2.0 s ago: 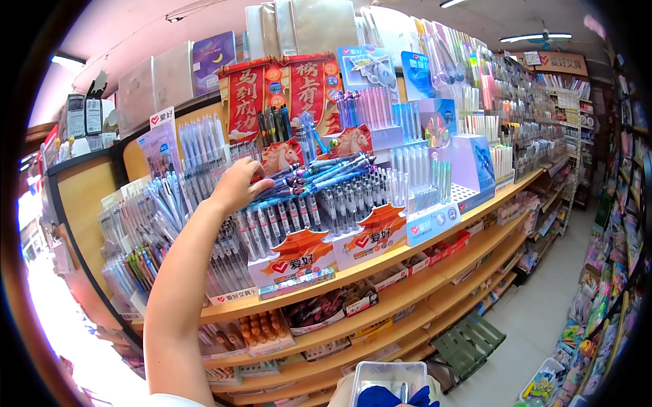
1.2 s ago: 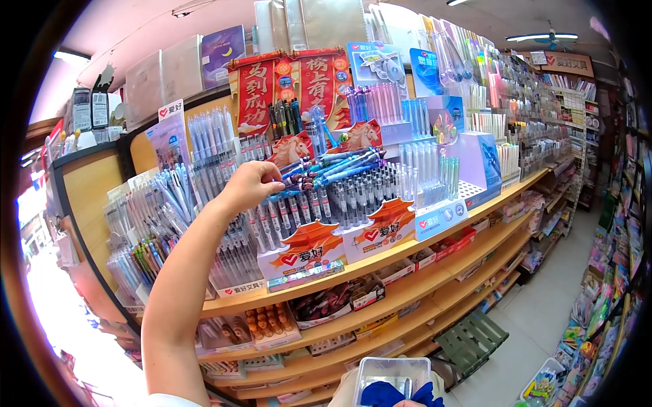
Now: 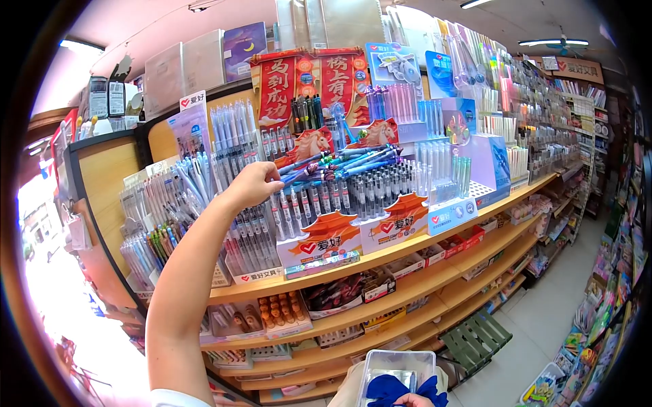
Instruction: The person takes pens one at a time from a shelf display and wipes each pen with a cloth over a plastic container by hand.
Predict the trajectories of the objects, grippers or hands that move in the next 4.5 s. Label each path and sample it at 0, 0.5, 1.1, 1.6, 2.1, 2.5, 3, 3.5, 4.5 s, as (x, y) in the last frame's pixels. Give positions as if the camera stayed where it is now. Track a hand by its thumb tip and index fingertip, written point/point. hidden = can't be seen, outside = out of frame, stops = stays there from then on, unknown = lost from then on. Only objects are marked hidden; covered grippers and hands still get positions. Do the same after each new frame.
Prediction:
blue cloth: (401, 391) (400, 395) (420, 386) (394, 389) (450, 375) (489, 355) (449, 361) (413, 374) (424, 383)
grey-blue pen with dark metallic top: (413, 382) (413, 382) (413, 382) (413, 382) (413, 382) (413, 382) (408, 376) (403, 370) (403, 373)
blue pen with purple top: (300, 171) (276, 186) stops
left hand: (281, 187)/(276, 182) (286, 177)/(299, 173) (222, 393)/outside (220, 392)/outside (383, 378)/(391, 373) (391, 403)/(406, 396) (399, 384)/(401, 380) (400, 361)/(404, 367) (397, 366)/(398, 360)
right hand: outside (396, 405)/(396, 403) (390, 405)/(389, 402) (397, 397)/(397, 394) (504, 335)/(503, 332) (556, 300)/(551, 294) (488, 318)/(487, 315) (417, 365)/(419, 360) (421, 375)/(425, 369)

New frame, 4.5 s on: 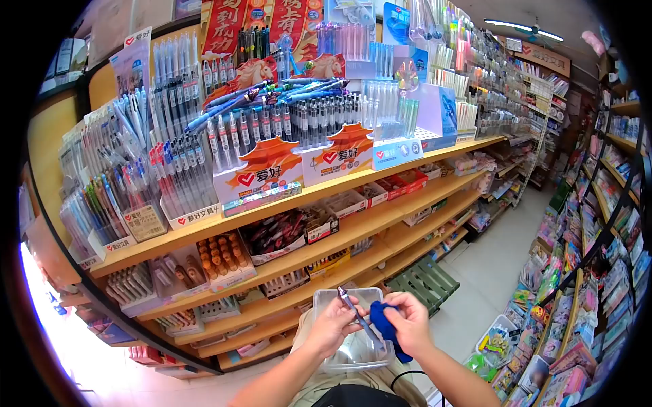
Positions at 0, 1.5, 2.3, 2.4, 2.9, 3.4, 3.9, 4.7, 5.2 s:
blue cloth: (386, 325) (378, 331) (362, 325) (362, 334) (358, 327) (362, 328) (376, 342) (402, 333) (397, 326)
grey-blue pen with dark metallic top: (360, 316) (348, 319) (347, 310) (341, 308) (348, 310) (347, 320) (349, 324) (352, 337) (355, 338)
left hand: (353, 307)/(354, 301) (343, 294)/(345, 292) (339, 290)/(349, 286) (331, 288)/(342, 284) (341, 291)/(351, 283) (347, 299)/(347, 292) (338, 295)/(351, 297) (363, 320)/(369, 321) (354, 343)/(354, 336)
right hand: (381, 315)/(385, 309) (381, 337)/(386, 333) (364, 324)/(370, 318) (358, 342)/(362, 336) (359, 330)/(365, 324) (363, 331)/(368, 325) (370, 340)/(374, 334) (407, 309)/(411, 305) (372, 340)/(374, 335)

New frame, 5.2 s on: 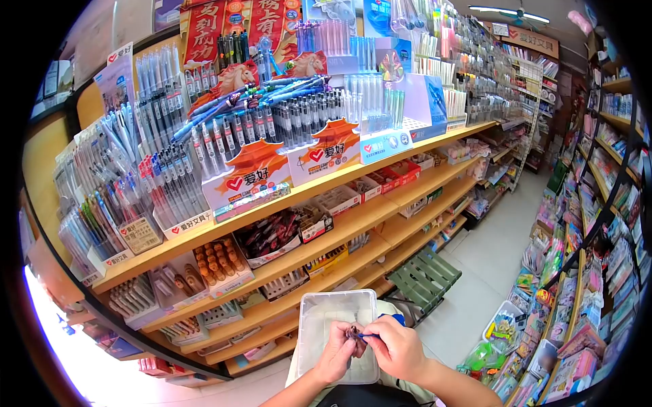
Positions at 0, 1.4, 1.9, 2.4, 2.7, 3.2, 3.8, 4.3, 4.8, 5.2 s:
blue cloth: (393, 321) (346, 315) (346, 326) stops
grey-blue pen with dark metallic top: (352, 335) (322, 336) (342, 344) (345, 350) (346, 350) (345, 347) (342, 346) (347, 349) stops
left hand: (352, 340)/(353, 333) (315, 332)/(320, 327) (338, 348)/(343, 340) (348, 351)/(346, 344) (347, 350)/(346, 345) (342, 349)/(349, 344) (337, 348)/(349, 345) stops
right hand: (369, 337)/(371, 331) (364, 282)/(363, 279) (356, 346)/(357, 339) (357, 351)/(359, 344) (357, 353)/(358, 348) (359, 353)/(360, 348) (362, 352)/(364, 347) (358, 354)/(360, 347) (366, 349)/(366, 345) (364, 351)/(361, 347)

